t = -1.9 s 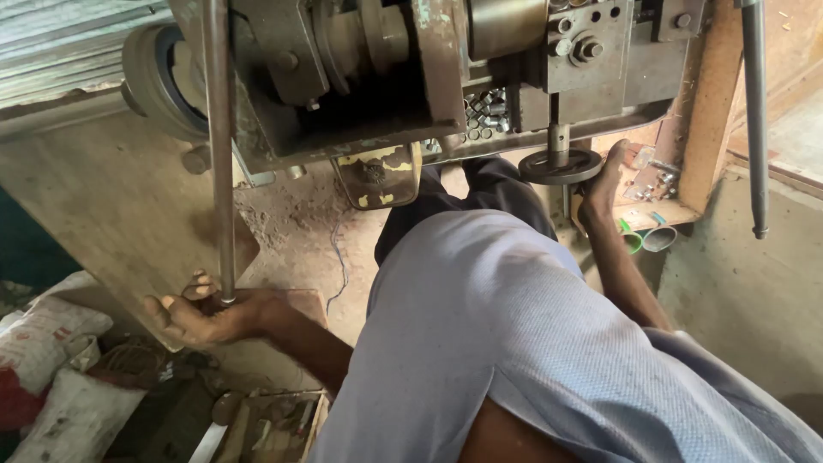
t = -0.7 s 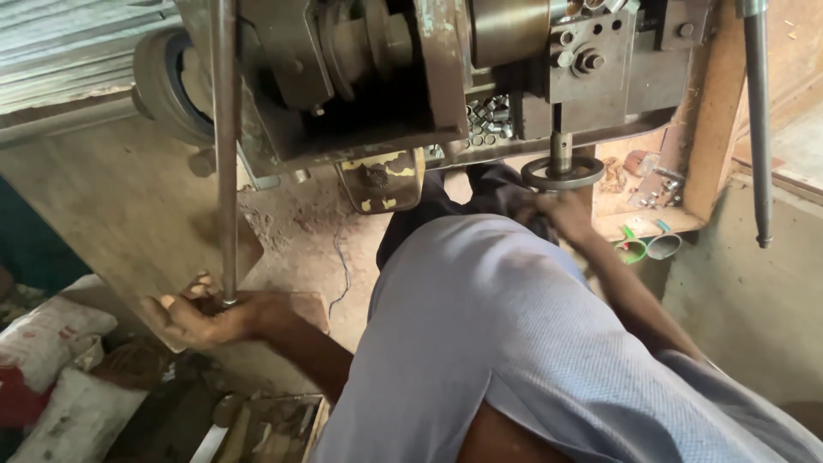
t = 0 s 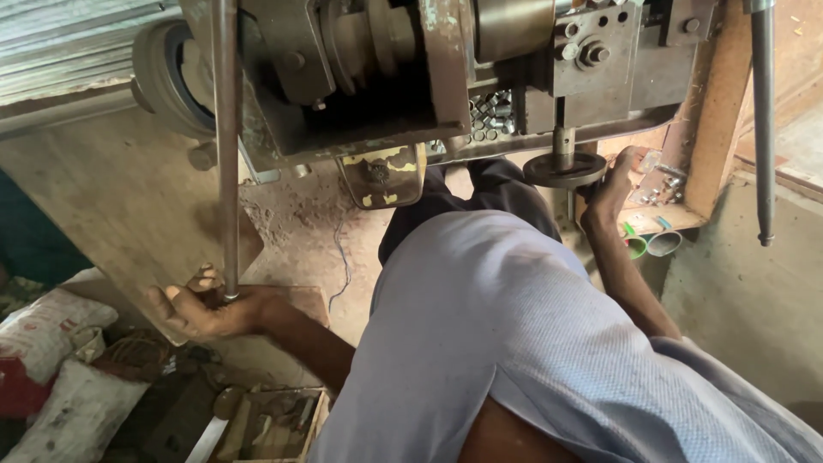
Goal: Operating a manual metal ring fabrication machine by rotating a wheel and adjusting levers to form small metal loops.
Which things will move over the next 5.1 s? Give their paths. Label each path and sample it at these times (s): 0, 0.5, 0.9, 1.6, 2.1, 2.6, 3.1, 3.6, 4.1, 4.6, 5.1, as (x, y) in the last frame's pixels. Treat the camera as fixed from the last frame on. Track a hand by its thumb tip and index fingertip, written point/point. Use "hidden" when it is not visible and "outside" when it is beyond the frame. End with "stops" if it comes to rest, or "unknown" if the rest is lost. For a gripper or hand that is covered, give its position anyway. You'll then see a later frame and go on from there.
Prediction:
left hand: (175, 296)/(161, 279) (194, 291)/(176, 288) (212, 283)/(176, 295) (234, 284)/(198, 302) (206, 286)/(170, 296) (187, 305)/(168, 288) (189, 287)/(172, 291) (199, 276)/(170, 290) (226, 288)/(183, 304) (203, 274)/(168, 292) (192, 283)/(173, 291)
right hand: (634, 153)/(599, 161) (633, 151)/(583, 162) (535, 173)/(535, 176) (559, 172)/(548, 166) (561, 178)/(553, 172) (631, 154)/(598, 165) (631, 153)/(590, 157) (545, 176)/(543, 168) (553, 178)/(541, 174) (563, 173)/(558, 165) (632, 156)/(595, 161)

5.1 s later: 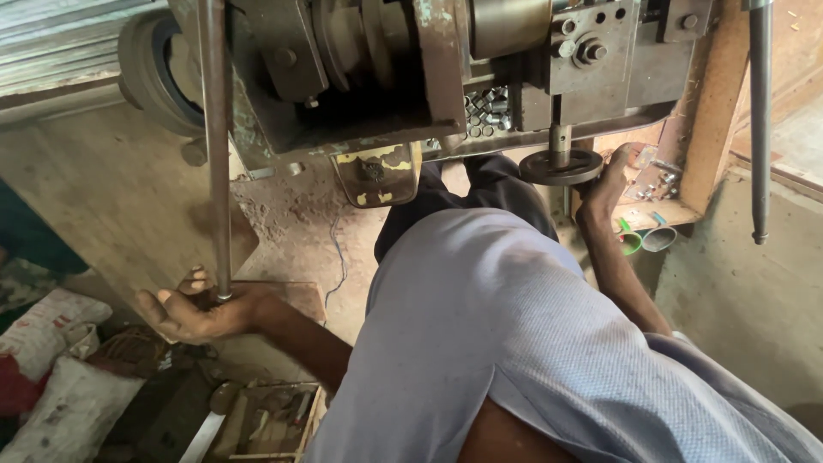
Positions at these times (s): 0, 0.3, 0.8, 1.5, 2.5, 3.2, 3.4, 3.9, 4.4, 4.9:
left hand: (184, 286)/(164, 295) (185, 286)/(166, 296) (186, 288)/(168, 296) (219, 283)/(180, 306) (168, 299)/(148, 285) (194, 283)/(172, 285) (178, 287)/(169, 278) (222, 292)/(183, 313) (195, 285)/(160, 302) (174, 306)/(154, 287)
right hand: (629, 152)/(592, 157) (628, 149)/(591, 154) (561, 163)/(551, 164) (552, 175)/(538, 168) (628, 149)/(588, 158) (605, 157)/(570, 176) (536, 170)/(535, 175) (549, 173)/(528, 166) (573, 172)/(569, 156) (629, 154)/(593, 159)

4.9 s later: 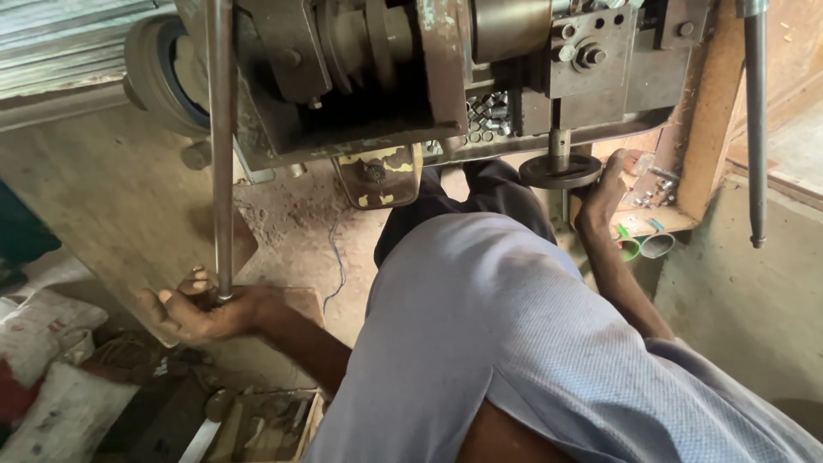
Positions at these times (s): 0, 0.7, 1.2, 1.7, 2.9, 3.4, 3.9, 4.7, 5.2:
left hand: (170, 302)/(150, 283) (183, 284)/(178, 287) (202, 281)/(165, 295) (193, 283)/(161, 298) (184, 295)/(168, 287) (201, 276)/(169, 303) (217, 287)/(177, 308) (177, 297)/(151, 285) (173, 302)/(156, 284)
right hand: (625, 156)/(590, 162) (622, 149)/(574, 158) (587, 178)/(576, 179) (537, 182)/(535, 170) (636, 152)/(582, 162) (556, 171)/(550, 178) (529, 186)/(526, 172) (521, 199)/(530, 194) (634, 154)/(588, 165)

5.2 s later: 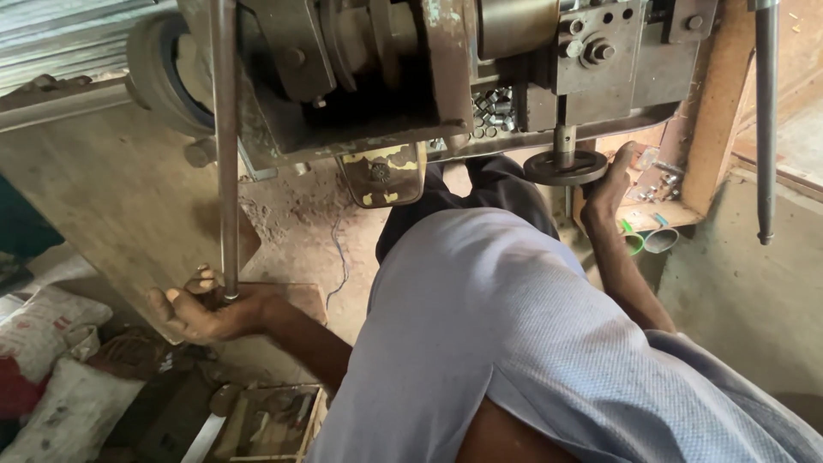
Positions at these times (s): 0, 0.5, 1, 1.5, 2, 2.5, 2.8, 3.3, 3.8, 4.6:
dark metal handwheel: (566, 167) (566, 166) (560, 164) (545, 162) (519, 145) (492, 190) stops
long steel lever: (228, 148) (227, 149) (217, 150) (220, 154) (218, 157) (231, 165) (237, 158) (244, 163) (244, 164) (241, 170)
left hand: (172, 301)/(155, 282) (178, 301)/(161, 286) (199, 282)/(171, 293) (187, 283)/(168, 266) (217, 227)/(209, 217) (247, 214)/(235, 200) (254, 210)/(245, 200) (256, 211)/(252, 201) (254, 212)/(249, 201) (252, 216)/(242, 206)
right hand: (634, 150)/(588, 162) (638, 148)/(591, 153) (574, 179)/(565, 179) (549, 187)/(531, 190) (554, 150)/(569, 150) (579, 15)/outside unknown

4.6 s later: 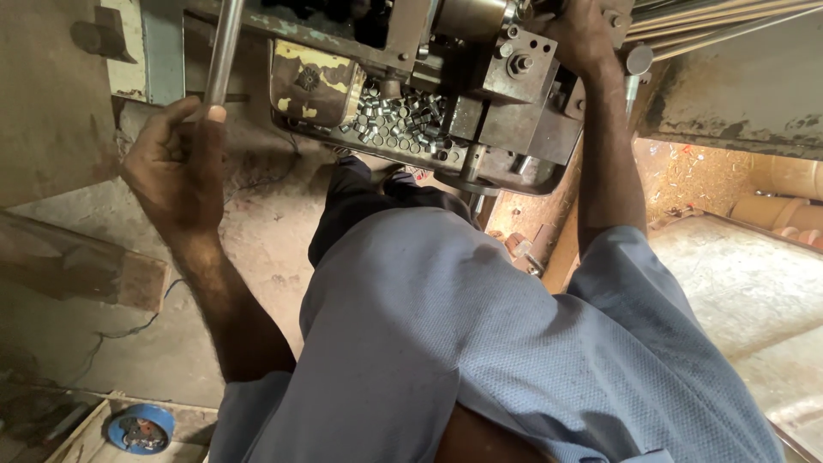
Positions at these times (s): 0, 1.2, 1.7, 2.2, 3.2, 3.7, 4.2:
long steel lever: (224, 58) (206, 40) (224, 23) (216, 37) (214, 51) (211, 55) (203, 28)
left hand: (217, 111)/(199, 101) (201, 135)/(195, 126) (218, 123)/(210, 115) (205, 129)/(198, 120) (201, 131)/(192, 125) (198, 132)/(191, 125) (183, 130)/(180, 124)
right hand: (543, 19)/(547, 7) (571, 36)/outside (579, 48)/outside (533, 31)/(550, 22) (530, 19)/(526, 36) unknown

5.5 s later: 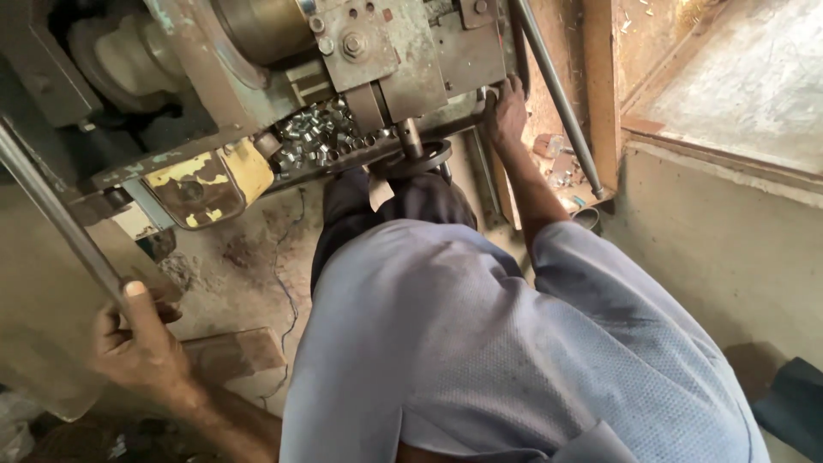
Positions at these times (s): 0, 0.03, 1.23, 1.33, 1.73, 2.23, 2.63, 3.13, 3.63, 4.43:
long steel lever: (58, 212) (60, 212) (150, 157) (158, 157) (152, 164) (157, 164) (156, 166) (156, 167) (155, 177) (123, 213)
short metal rod: (484, 96) (486, 96) (529, 231) (533, 225) hidden hidden hidden hidden (536, 218) (508, 202)
left hand: (134, 290)/(151, 293) (135, 291)/(151, 294) (126, 258)/(136, 266) (143, 259)/(143, 262) (184, 246)/(179, 254) (185, 248)/(188, 253) (184, 242)/(181, 248) (187, 243)/(179, 248) (140, 270)/(154, 268) (25, 341)/(44, 312)
right hand: (491, 92)/(498, 78) (490, 87)/(497, 75) (532, 239)/(517, 251) (530, 232)/(524, 238) (610, 25)/(619, 17) (595, 20)/(604, 18) (570, 50)/(580, 52) (596, 16)/(605, 25) (539, 174)/(521, 181) (517, 196)/(532, 185)

